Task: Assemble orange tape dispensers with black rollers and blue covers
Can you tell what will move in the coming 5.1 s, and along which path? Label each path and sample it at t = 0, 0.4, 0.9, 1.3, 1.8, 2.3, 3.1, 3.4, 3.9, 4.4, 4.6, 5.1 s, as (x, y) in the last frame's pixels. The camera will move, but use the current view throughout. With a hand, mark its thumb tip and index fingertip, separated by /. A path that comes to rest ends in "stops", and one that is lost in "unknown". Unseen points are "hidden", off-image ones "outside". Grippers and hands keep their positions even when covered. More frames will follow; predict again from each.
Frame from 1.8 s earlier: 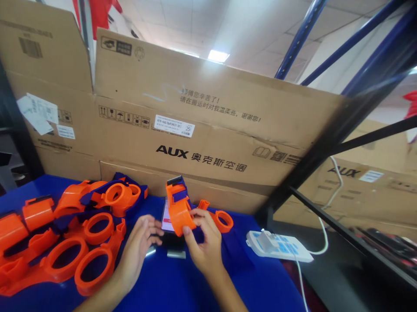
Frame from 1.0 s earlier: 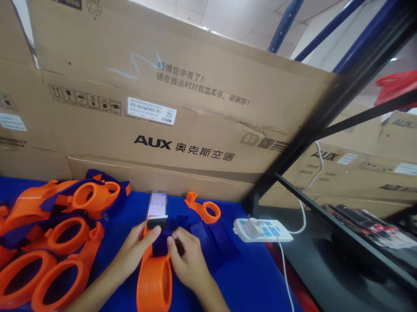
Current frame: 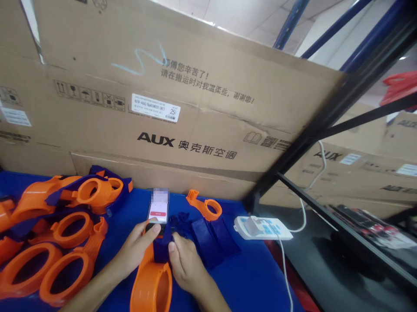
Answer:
orange tape dispenser frame: (151, 275) (155, 268) (158, 259) (149, 256) (149, 252) (149, 259) (144, 262) (145, 262) (161, 267) (157, 273) stops
flat blue cover plate: (162, 250) (169, 246) (177, 239) (189, 233) (221, 231) (221, 231) (218, 234) (221, 236) (227, 240) stops
small blue end cap: (169, 232) (163, 230) (163, 222) (154, 213) (156, 213) hidden hidden hidden hidden hidden hidden (167, 226)
black roller piece: (154, 228) hidden hidden hidden hidden (158, 212) (159, 216) (161, 218) (165, 223) (164, 227) (164, 227) hidden
left hand: (158, 222)/(162, 219) (157, 219)/(163, 218) (160, 221)/(161, 208) (155, 214)/(158, 211) (148, 213)/(156, 202) (156, 216)/(155, 203) (157, 217)/(155, 204) (159, 219)/(157, 206) (167, 227)/(166, 218) (170, 229)/(170, 228) (170, 231)/(170, 225) (164, 221)/(163, 220)
right hand: (171, 241)/(166, 249) (169, 240)/(167, 235) (170, 233)/(170, 225) (190, 222)/(185, 218) (230, 222)/(226, 219) (231, 226)/(230, 217) (227, 227)/(221, 219) (224, 218)/(218, 215) (172, 236)/(172, 218) (174, 239)/(173, 243) (176, 239)/(173, 243) (172, 237)/(170, 230)

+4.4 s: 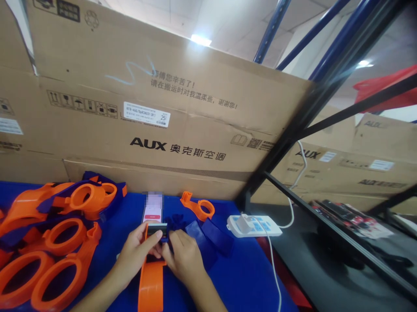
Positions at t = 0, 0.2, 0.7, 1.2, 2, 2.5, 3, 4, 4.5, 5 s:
orange tape dispenser frame: (151, 273) (152, 273) (149, 272) (152, 272) (159, 273) (154, 275) (150, 280) (149, 271) (149, 279) (122, 255)
small blue end cap: hidden hidden (160, 227) (160, 228) (161, 227) (161, 228) (166, 234) (182, 215) hidden hidden
black roller piece: (157, 228) (157, 228) hidden hidden (152, 229) (152, 229) (155, 232) (150, 224) (153, 230) (170, 224)
left hand: (163, 230)/(163, 229) (163, 231)/(164, 226) (157, 223)/(156, 222) (154, 223)/(156, 222) (158, 225)/(160, 230) (157, 226)/(158, 232) (159, 230)/(157, 238) (153, 224)/(154, 228) (160, 230)/(159, 230) (124, 208)/(127, 224)
right hand: (167, 240)/(167, 244) (169, 239)/(166, 243) (166, 238)/(163, 231) (168, 240)/(161, 225) (162, 245)/(161, 222) (165, 243)/(161, 221) (167, 242)/(164, 221) (184, 215)/(182, 210) (165, 238)/(162, 227) (174, 229)/(173, 223)

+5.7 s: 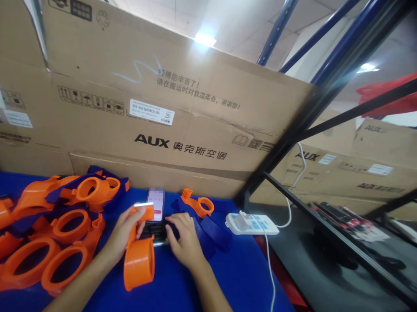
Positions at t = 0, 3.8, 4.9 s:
orange tape dispenser frame: (139, 250) (140, 279) (155, 267)
thin metal blade: (143, 205) (167, 232) (177, 223)
left hand: (145, 208)/(142, 222) (148, 223)/(151, 240) (158, 242)/(164, 237)
right hand: (169, 226)/(165, 221) (167, 235)/(162, 234) (182, 218)/(178, 225)

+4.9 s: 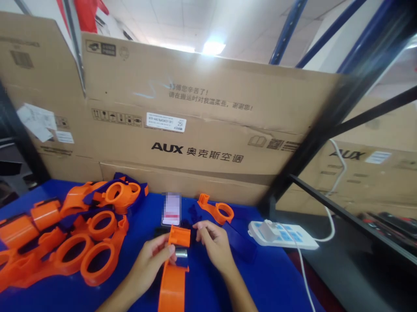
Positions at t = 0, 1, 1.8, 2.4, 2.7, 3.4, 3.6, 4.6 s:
orange tape dispenser frame: (174, 270) (131, 230) stops
orange tape dispenser frame: (117, 195) (117, 199) (147, 234) (182, 277) (181, 286) (171, 264) stops
flat blue cover plate: hidden hidden hidden (190, 259) (183, 270) (177, 245) (176, 247) (178, 242)
black roller piece: hidden hidden hidden (194, 234) (183, 240) (175, 221) (175, 225) (168, 224)
left hand: (175, 246)/(181, 241) (135, 200)/(136, 188) unknown
right hand: (199, 223)/(195, 231) (200, 226)/(197, 233) (194, 242)/(192, 222) (199, 230)/(196, 242) (191, 233)/(185, 243) (185, 239)/(193, 250) (184, 237)/(190, 249) (184, 235)/(193, 249)

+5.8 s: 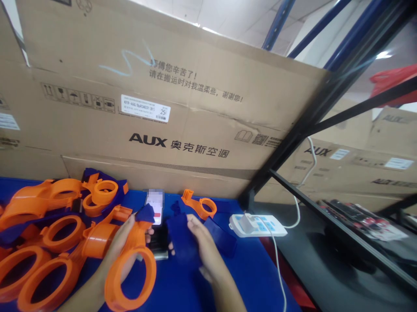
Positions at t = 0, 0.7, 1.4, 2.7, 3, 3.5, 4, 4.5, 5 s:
orange tape dispenser frame: (132, 264) (132, 276) (153, 271) (145, 273) (150, 273) (151, 277) (148, 278) (143, 283) (144, 278)
flat blue cover plate: (183, 243) (202, 242) stops
small blue end cap: (145, 214) hidden hidden (156, 227) (158, 227) (158, 229) (159, 230) (168, 234) (182, 222)
black roller piece: hidden (151, 224) (151, 229) hidden hidden hidden (151, 228) (152, 232) (146, 225)
left hand: (140, 213)/(149, 218) (148, 224)/(151, 217) (155, 229)/(157, 222) (151, 224)/(152, 233) (153, 227)/(155, 232) (153, 229)/(153, 234) (154, 228)/(153, 234) (155, 232)/(156, 234) (149, 225)/(150, 223)
right hand: (189, 218)/(180, 219) (206, 223)/(203, 229) (161, 241)/(160, 227) (167, 238)/(160, 231) (166, 241)/(161, 222) (160, 247)/(159, 225) (163, 244)/(160, 224) (170, 238)/(163, 237) (184, 221)/(181, 220)

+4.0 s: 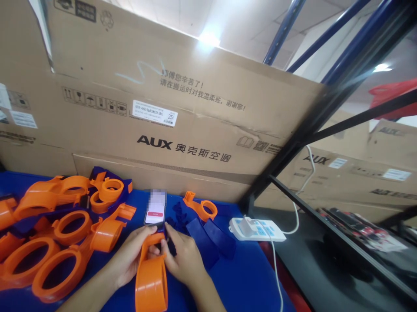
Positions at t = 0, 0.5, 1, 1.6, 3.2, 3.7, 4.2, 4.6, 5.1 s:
orange tape dispenser frame: (151, 273) (147, 277) (148, 272) (150, 273) (121, 259) (109, 271) (132, 271) (142, 283) (109, 268)
small blue end cap: (163, 228) (171, 232) (185, 221) (183, 223) hidden hidden hidden hidden hidden
black roller piece: (155, 226) (156, 230) (150, 222) (151, 224) (180, 220) (151, 238) hidden hidden hidden
thin metal blade: hidden hidden hidden hidden (140, 211) (143, 213) (147, 215) (159, 231) (183, 216)
left hand: (158, 226)/(156, 231) (159, 229)/(159, 232) (154, 223)/(154, 221) (154, 224)/(156, 223) (135, 206)/(147, 219) (124, 207)/(140, 210) (142, 213)/(149, 217) (160, 232)/(159, 238) (117, 210)/(127, 211)
right hand: (166, 241)/(163, 223) (173, 236)/(167, 235) (186, 220)/(183, 220) (183, 222)/(179, 222) (182, 224)/(181, 217) (146, 249)/(149, 243) (169, 231)/(164, 228) (164, 233)/(164, 234) (188, 220)/(189, 224)

